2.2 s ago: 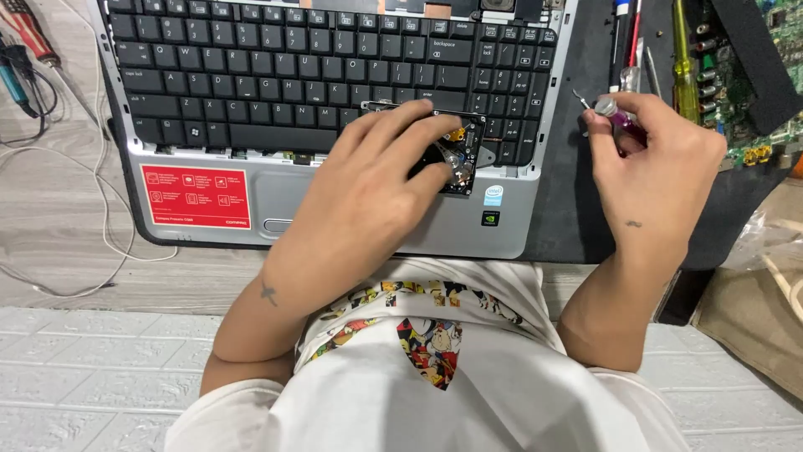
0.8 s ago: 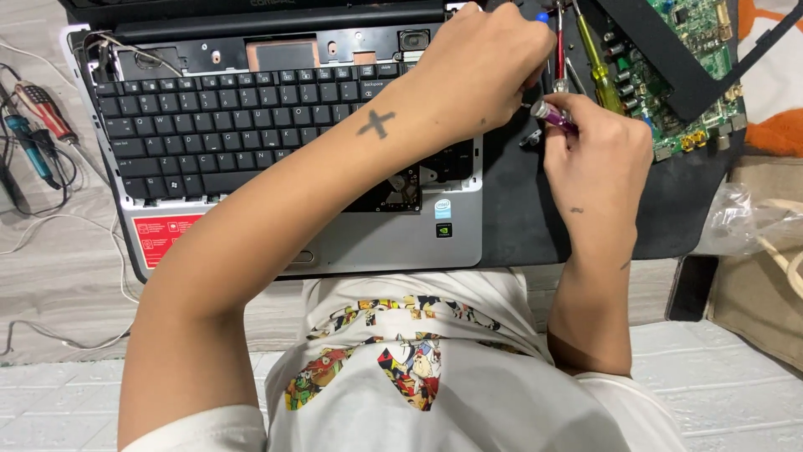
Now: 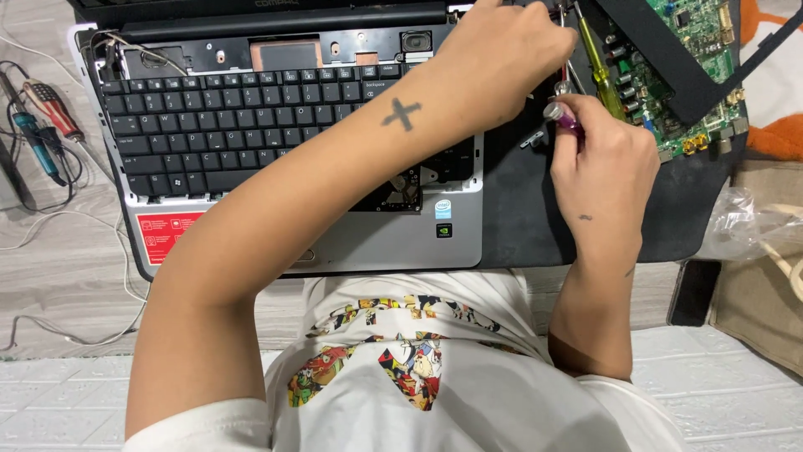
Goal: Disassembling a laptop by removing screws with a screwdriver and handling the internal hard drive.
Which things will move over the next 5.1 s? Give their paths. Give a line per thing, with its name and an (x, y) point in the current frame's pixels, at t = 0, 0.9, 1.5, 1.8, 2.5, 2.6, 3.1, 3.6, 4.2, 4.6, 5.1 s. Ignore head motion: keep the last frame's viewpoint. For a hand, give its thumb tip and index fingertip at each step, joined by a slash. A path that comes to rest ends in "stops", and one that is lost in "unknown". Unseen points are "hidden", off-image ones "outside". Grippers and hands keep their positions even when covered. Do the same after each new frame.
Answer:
purple precision screwdriver: (566, 119) (515, 167) (445, 184) (432, 181) (426, 182) (427, 187) (440, 191) (442, 191) (475, 178) (489, 170) (492, 170)
opened hard drive: (389, 188) (388, 174) (380, 173) (384, 174) (380, 174) stops
left hand: (512, 72)/(535, 66) (380, 198)/(386, 177) (370, 191)/(371, 168) (370, 219)/(367, 184) (369, 215)/(351, 198) (368, 214)/(348, 186) (348, 212)/(330, 170) (348, 212)/(310, 198) (352, 228)/(290, 128) (349, 223)/(302, 141) (348, 219)/(301, 136)
right hand: (572, 118)/(558, 108) (483, 167)/(473, 171) (415, 193)/(419, 183) (404, 190)/(414, 184) (396, 191)/(410, 188) (394, 195)/(410, 189) (416, 194)/(423, 189) (414, 195)/(424, 189) (448, 184)/(464, 165) (464, 170)/(480, 158) (469, 170)/(480, 159)

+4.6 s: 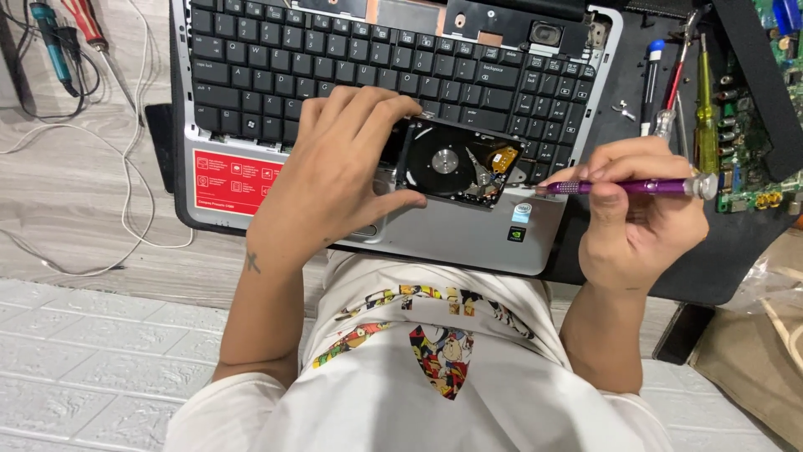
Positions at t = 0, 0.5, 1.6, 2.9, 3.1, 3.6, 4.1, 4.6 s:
purple precision screwdriver: (627, 187) (626, 188) (584, 182) (542, 211) (541, 207) (536, 207) (531, 202) (535, 189)
left hand: (431, 207)/(415, 112) (432, 204)/(415, 106) (471, 208)/(467, 156) (474, 204)/(481, 153) (474, 203)/(482, 153) (469, 205)/(483, 152) (478, 190)/(526, 151) (514, 192)/(539, 133)
right hand: (606, 183)/(610, 173) (607, 183)/(604, 173) (571, 179)/(572, 168) (490, 212)/(517, 194) (492, 202)/(515, 187) (520, 205)/(529, 198) (508, 199)/(536, 182) (517, 184)/(532, 169)

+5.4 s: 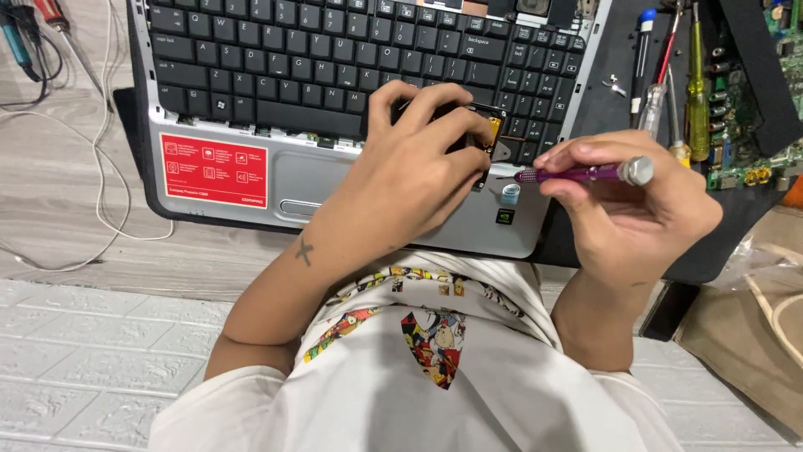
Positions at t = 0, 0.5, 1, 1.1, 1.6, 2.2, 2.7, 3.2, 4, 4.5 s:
purple precision screwdriver: (582, 173) (599, 175) (570, 169) (563, 166) (551, 163) (545, 164) (547, 168) (557, 174) (562, 176) (610, 174)
left hand: (480, 164)/(478, 164) (476, 147)/(475, 167) (471, 167)/(464, 157) (462, 168)/(463, 166) (463, 167)/(462, 165) (462, 168)/(460, 163) (463, 169)/(462, 165) (463, 168)/(462, 166) (468, 169)/(466, 161) (465, 169)/(479, 161)
right hand: (542, 180)/(578, 156) (567, 175)/(596, 157) (548, 170)/(562, 149) (542, 167)/(556, 144) (528, 163)/(544, 141) (521, 162)/(538, 141) (522, 170)/(541, 148) (530, 175)/(550, 152) (533, 176)/(555, 153) (581, 174)/(602, 150)

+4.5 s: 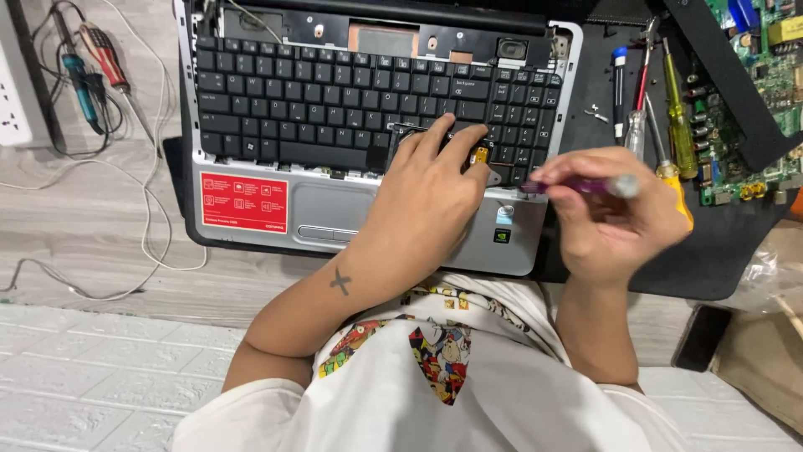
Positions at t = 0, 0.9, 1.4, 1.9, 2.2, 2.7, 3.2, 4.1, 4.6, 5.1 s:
purple precision screwdriver: (580, 186) (713, 194) (698, 194) (687, 194) (689, 194) (697, 192) (695, 184) (702, 199) (703, 208) (683, 208)
left hand: (459, 190)/(471, 183) (460, 168)/(466, 185) (456, 189)/(449, 186) (459, 183)/(463, 187) (470, 169)/(473, 177) (594, 101)/(585, 104) (598, 86)/(608, 84) (628, 11)/(645, 29) unknown
right hand: (553, 187)/(572, 166) (710, 185)/(735, 176) (692, 184)/(720, 179) (683, 186)/(702, 177) (680, 186)/(707, 177) (697, 180)/(713, 174) (691, 170)/(704, 164) (701, 190)/(711, 185) (702, 195)/(713, 193) (679, 210)/(697, 197)

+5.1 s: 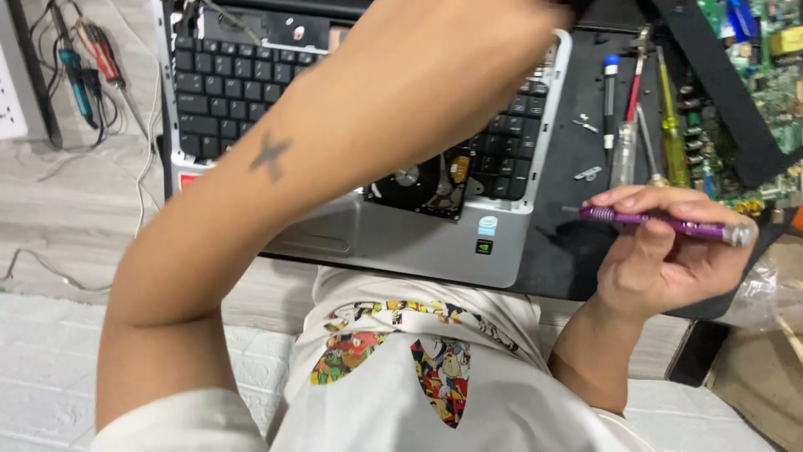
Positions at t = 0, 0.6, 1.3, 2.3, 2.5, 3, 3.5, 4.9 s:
purple precision screwdriver: (662, 223) (484, 195) (481, 199) (442, 206) (451, 203) (452, 206) (454, 214) (432, 217)
right hand: (657, 225)/(679, 212) (464, 194)/(492, 186) (462, 201)/(489, 190) (413, 203)/(432, 197) (436, 198)/(429, 175) (417, 217)/(445, 185) (439, 196)/(431, 199) (408, 209)/(422, 191)

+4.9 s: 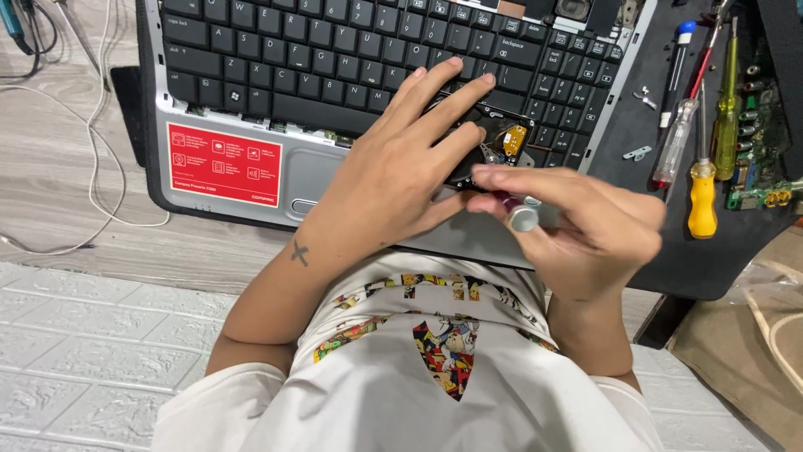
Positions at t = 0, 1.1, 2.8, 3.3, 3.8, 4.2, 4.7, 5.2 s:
purple precision screwdriver: (507, 201) (629, 199) (664, 214) (670, 211) (580, 211) (566, 199) (632, 183) (640, 191)
opened hard drive: (472, 143) (470, 145) (453, 147) (453, 147) (467, 148) stops
right hand: (475, 188)/(500, 170) (596, 180)/(621, 177) (647, 198)/(639, 191) (658, 199)/(642, 186) (541, 193)/(544, 177) (527, 183)/(529, 169) (613, 171)/(588, 170) (609, 182)/(619, 177)

